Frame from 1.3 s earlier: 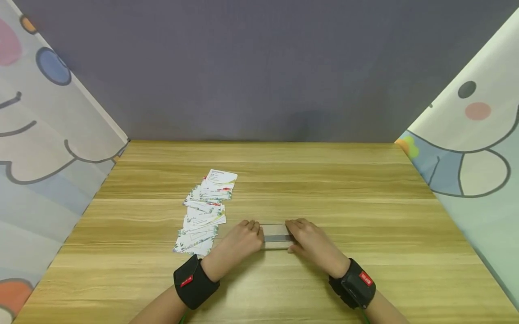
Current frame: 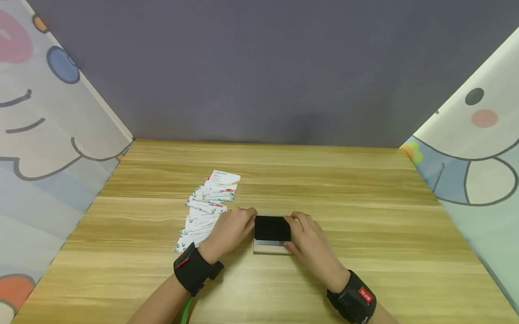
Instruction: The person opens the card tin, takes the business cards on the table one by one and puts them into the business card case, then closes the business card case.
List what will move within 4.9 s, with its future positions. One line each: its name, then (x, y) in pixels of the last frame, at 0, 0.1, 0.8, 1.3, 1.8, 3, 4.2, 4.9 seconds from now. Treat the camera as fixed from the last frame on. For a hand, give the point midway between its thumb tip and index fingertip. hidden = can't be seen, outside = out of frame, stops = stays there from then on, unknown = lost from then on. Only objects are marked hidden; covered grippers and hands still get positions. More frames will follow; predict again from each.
white business card with green leaf border: hidden hidden hidden hidden hidden (214, 216) (247, 209) (269, 222)
left hand: (251, 223) (252, 219) (231, 213) (199, 228) (204, 239) (202, 228) (234, 209) (261, 218)

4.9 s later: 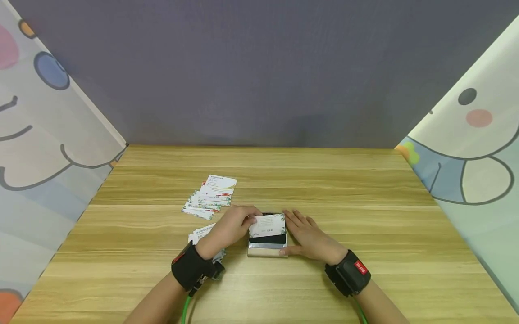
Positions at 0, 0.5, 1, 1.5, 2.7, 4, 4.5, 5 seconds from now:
white business card with green leaf border: (267, 226) (267, 230) (268, 238) (268, 239) (268, 239) (268, 239) (268, 239) hidden
white business card with gold curve: hidden hidden hidden (212, 232) (215, 231) (230, 221) (253, 219) (268, 227)
left hand: (258, 222) (259, 226) (261, 236) (260, 241) (205, 238) (225, 218) (248, 216) (265, 222)

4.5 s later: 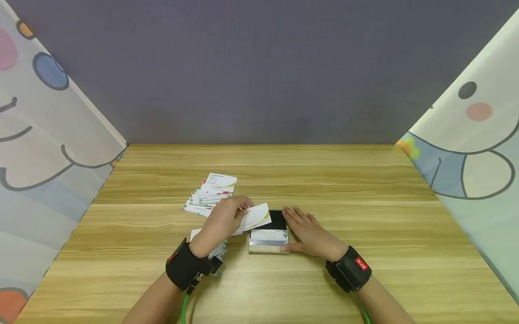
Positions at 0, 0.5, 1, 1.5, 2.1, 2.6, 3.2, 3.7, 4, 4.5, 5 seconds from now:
white business card with gold curve: (253, 217) (269, 224) (269, 234) stops
white business card with gold curve: hidden hidden (223, 226) (223, 226) (223, 226) (225, 227) (225, 227) (225, 227) (228, 224) (239, 218) (258, 221)
left hand: (248, 213) (266, 219) (267, 230) (267, 236) (239, 229) (217, 231) (215, 232) (217, 228) (217, 222) (228, 216) (249, 217)

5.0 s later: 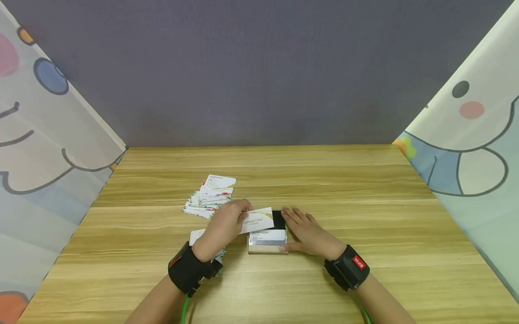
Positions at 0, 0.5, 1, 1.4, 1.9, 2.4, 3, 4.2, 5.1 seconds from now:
white business card with gold curve: (256, 221) (269, 224) (268, 233) stops
white business card with green leaf border: hidden hidden hidden hidden hidden hidden (208, 238) (207, 238) (246, 222)
left hand: (248, 217) (262, 220) (263, 229) (263, 236) (261, 235) (231, 232) (201, 243) (197, 237) (236, 222)

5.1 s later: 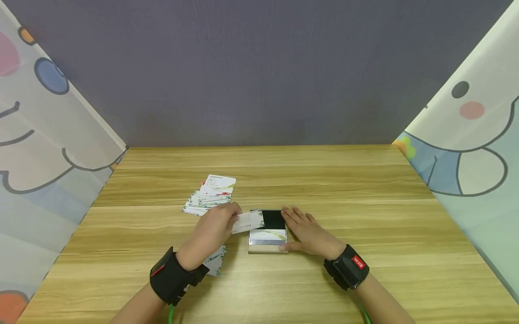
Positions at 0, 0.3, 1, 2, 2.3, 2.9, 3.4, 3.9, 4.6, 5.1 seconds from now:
white business card with green leaf border: (247, 221) (259, 221) (268, 228) (268, 236) stops
white business card with green leaf border: hidden hidden hidden hidden hidden (208, 246) (207, 248) (207, 247) (212, 238) (233, 226)
left hand: (236, 221) (250, 220) (262, 224) (260, 233) (246, 229) (208, 245) (198, 258) (199, 255) (202, 239) (225, 225)

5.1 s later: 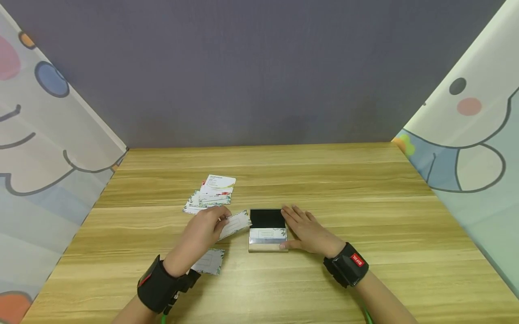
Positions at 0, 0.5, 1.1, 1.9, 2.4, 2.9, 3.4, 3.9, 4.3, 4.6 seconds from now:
white business card with green leaf border: (233, 225) (256, 218) (267, 224) (269, 233) stops
left hand: (225, 224) (249, 217) (264, 220) (264, 231) (258, 232) (222, 236) (204, 261) (200, 260) stops

